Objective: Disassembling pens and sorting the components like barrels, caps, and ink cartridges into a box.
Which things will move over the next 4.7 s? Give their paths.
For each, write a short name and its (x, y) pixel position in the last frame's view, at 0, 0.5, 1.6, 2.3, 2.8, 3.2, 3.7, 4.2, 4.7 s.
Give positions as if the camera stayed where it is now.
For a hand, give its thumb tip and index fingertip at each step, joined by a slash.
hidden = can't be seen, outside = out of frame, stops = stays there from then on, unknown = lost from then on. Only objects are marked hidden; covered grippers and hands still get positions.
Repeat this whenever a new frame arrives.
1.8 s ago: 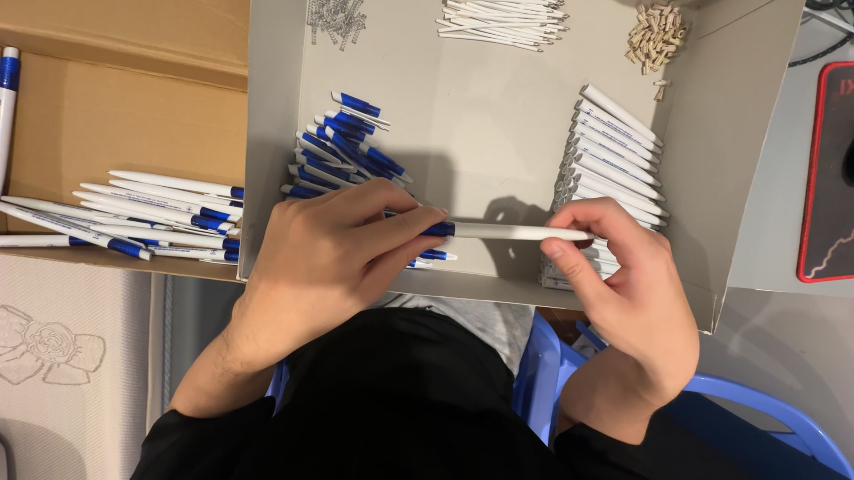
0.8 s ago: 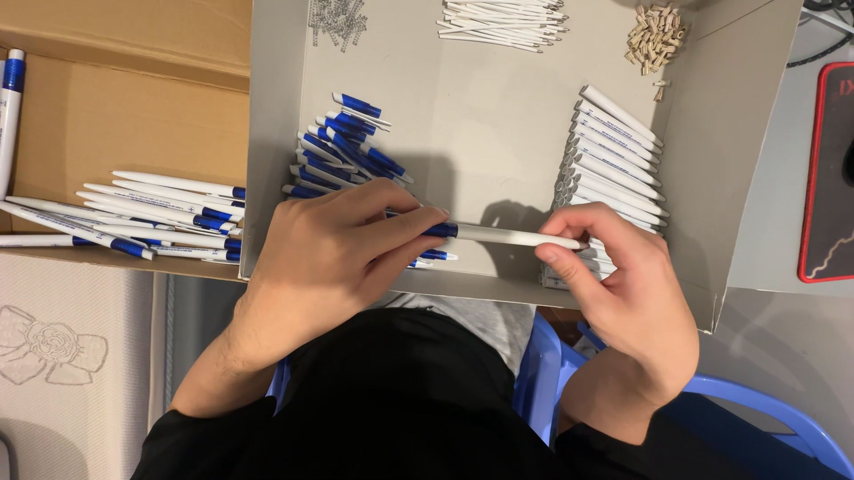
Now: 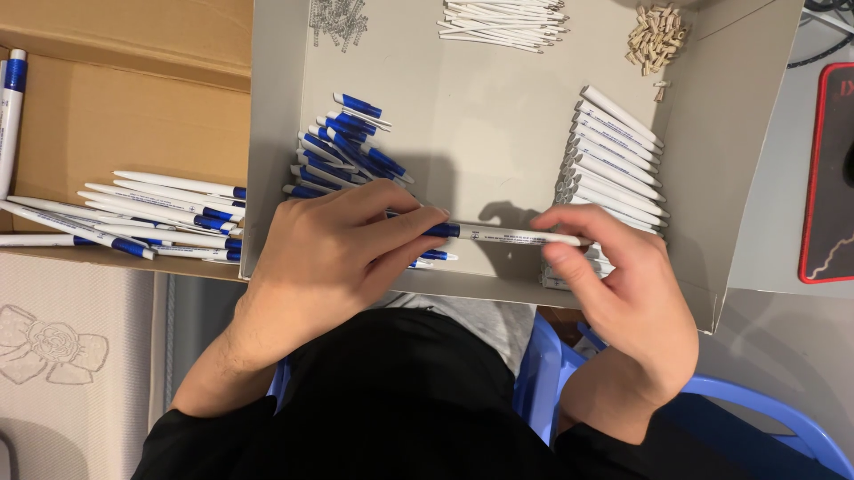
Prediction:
white pen barrel (first pen): (520, 236) (521, 239) (541, 224) (522, 238) (536, 222) (533, 224) (527, 232) (511, 240) (508, 247)
blue pen cap with white clip (first pen): (440, 229) (441, 230) (411, 197) (404, 245) (384, 223) (371, 215) (385, 233) (410, 251) (413, 261)
thin white ink refill: hidden hidden hidden hidden (473, 213) (467, 214) (458, 223) (443, 237) (439, 247)
small beige plunger piece (first pen): hidden hidden (468, 213) (451, 234) (431, 215) (425, 211) (435, 219) hidden hidden
left hand: (434, 233)/(440, 217) (434, 232)/(440, 215) (413, 212)/(413, 188) (430, 240)/(416, 237) (413, 230)/(400, 226) (404, 220)/(395, 216) (409, 226)/(419, 226) (419, 248)/(428, 246) (400, 249)/(429, 254)
right hand: (555, 240)/(539, 232) (540, 247)/(542, 240) (559, 234)/(563, 227) (545, 244)/(537, 234) (560, 233)/(553, 226) (556, 234)/(550, 224) (548, 241)/(543, 230) (537, 249)/(533, 238) (529, 257)/(528, 243)

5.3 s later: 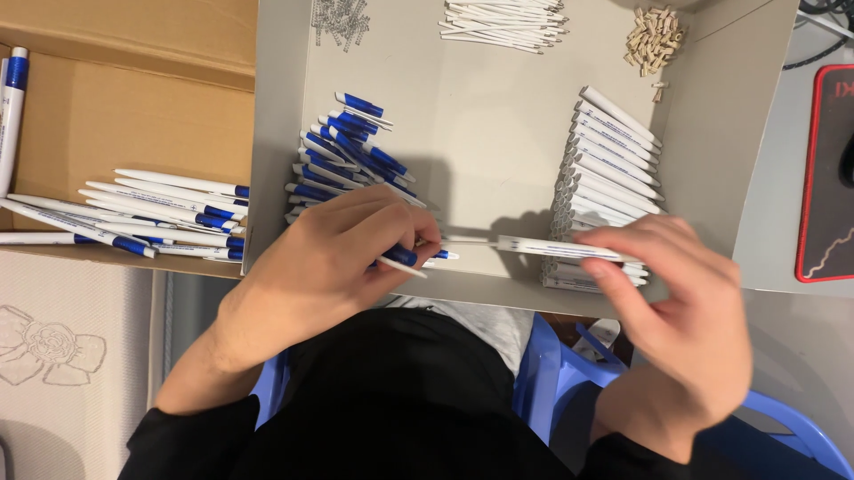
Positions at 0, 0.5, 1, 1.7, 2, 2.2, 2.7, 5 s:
white pen barrel (first pen): (563, 249) (625, 254) (623, 240) (609, 237) hidden hidden hidden hidden
blue pen cap with white clip (first pen): (399, 257) (351, 253) (301, 242) (304, 243) (321, 258) (354, 266) (333, 252) (380, 251)
thin white ink refill: (470, 241) (473, 238) (446, 218) (454, 221) (468, 233) (488, 240) (466, 224) hidden
small metal spring: hidden (531, 244) (506, 223) (514, 228) (527, 240) (546, 252) (629, 240) (415, 66)
left hand: (434, 252)/(419, 249) (392, 232)/(356, 258) (363, 212)/(306, 252) (367, 213)/(311, 250) (380, 225)/(334, 262) (398, 229)/(362, 264) (389, 221)/(354, 248) (401, 218)/(407, 221)
right hand: (587, 259)/(584, 245) (645, 261)/(645, 247) (655, 258)/(652, 238) (638, 253)/(643, 241) (612, 273)/(613, 262) (570, 270)/(564, 258) (605, 245)/(613, 247) unknown

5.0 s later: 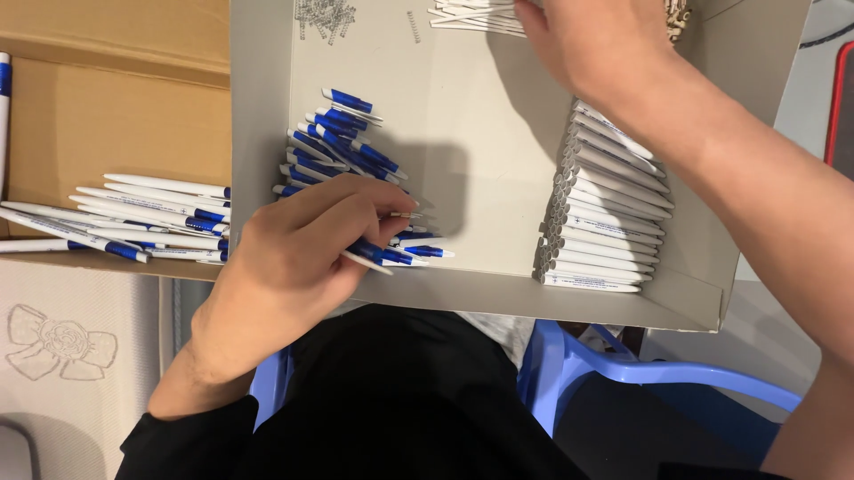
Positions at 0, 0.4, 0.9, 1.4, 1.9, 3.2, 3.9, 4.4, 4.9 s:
blue pen cap with white clip (first pen): (366, 253) (365, 255) (359, 256) (381, 258) (404, 232) (324, 231) hidden hidden hidden
small beige plunger piece (first pen): (414, 215) (411, 215) (406, 215) (439, 222) hidden hidden hidden hidden hidden
white pen barrel (second pen): (164, 195) (164, 195) (164, 195) (164, 195) (164, 195) (164, 195) (164, 195) (167, 199) (268, 213)
left hand: (386, 218)/(392, 221) (397, 222)/(362, 249) (396, 224)/(356, 252) (426, 227)/(398, 248) (448, 261)/(407, 223) (255, 211)/(278, 270) (165, 191)/(173, 172) (170, 187)/(179, 176) unknown

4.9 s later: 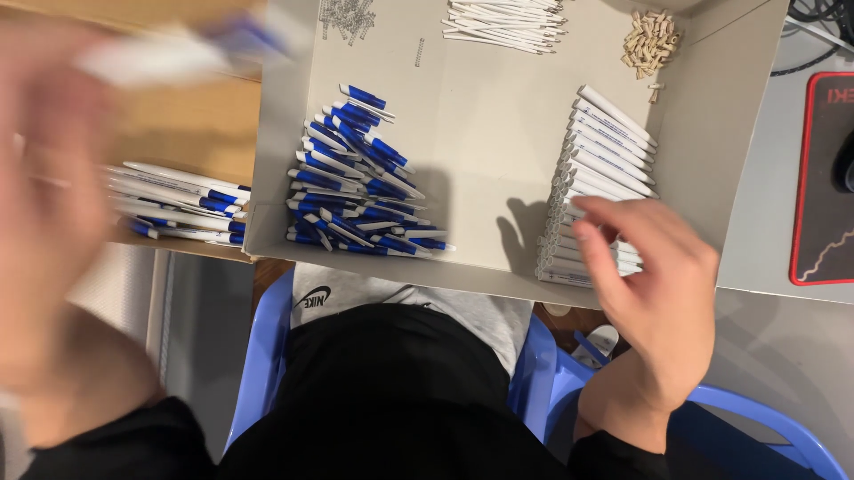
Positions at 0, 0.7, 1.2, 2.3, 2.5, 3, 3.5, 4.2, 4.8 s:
white pen barrel (second pen): (283, 193) (492, 220) (496, 203) (493, 209) (489, 213) (488, 230) (482, 212) (481, 219) (476, 212)
blue pen cap with white clip (second pen): hidden hidden (568, 211) (570, 227) (555, 231) (563, 237) (549, 221) stops
right hand: (580, 223)/(576, 213) (531, 234)/(524, 221) (544, 230)/(548, 201) (562, 222)/(556, 245) (572, 219)/(580, 281) (551, 239)/(548, 251) (565, 216)/(539, 230) (548, 229)/(553, 228) (553, 225)/(548, 239)

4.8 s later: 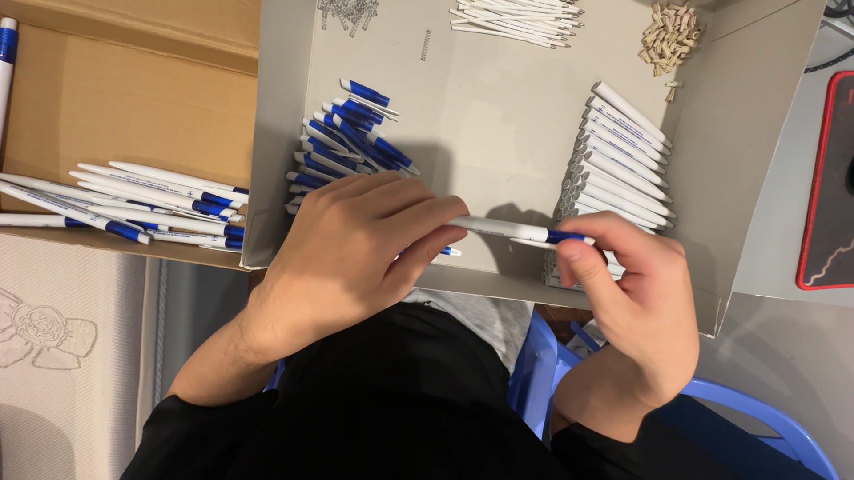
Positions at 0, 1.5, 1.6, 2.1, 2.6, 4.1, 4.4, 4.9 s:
right hand: (568, 237)/(562, 250) (565, 239)/(561, 254) (556, 244)/(560, 238) (564, 235)/(559, 252) (573, 228)/(570, 281) (574, 230)/(551, 268) (546, 252)/(551, 236) (548, 252)/(552, 238)

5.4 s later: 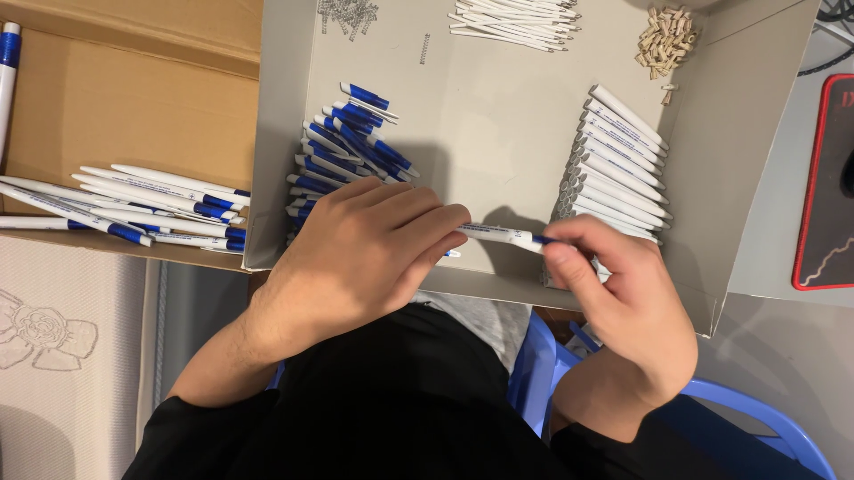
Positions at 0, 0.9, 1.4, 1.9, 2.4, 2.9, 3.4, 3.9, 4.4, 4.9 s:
white pen barrel (second pen): (483, 232) (483, 229) (480, 214) (474, 198) (463, 201) (414, 193) (417, 188) (436, 196) (448, 197) (453, 201)
blue pen cap with white clip (second pen): (546, 241) (568, 233) (584, 224) (587, 230) (531, 207) hidden hidden hidden hidden hidden
small beige plunger piece (second pen): hidden (540, 231) (549, 211) hidden hidden hidden hidden hidden hidden hidden
left hand: (459, 235)/(453, 226) (458, 230)/(455, 223) (451, 220)/(451, 208) (445, 210)/(448, 190) (434, 208)/(445, 183) (390, 206)/(400, 183) (392, 202)/(402, 179) (413, 203)/(424, 182) (418, 199)/(437, 184) (426, 203)/(438, 188)
right hand: (553, 245)/(547, 260) (563, 239)/(557, 222) (576, 232)/(591, 226) (582, 247)/(595, 227) (533, 234)/(534, 211) (393, 188)/(408, 209) (495, 176)/(510, 179) (529, 208)/(546, 208) unknown

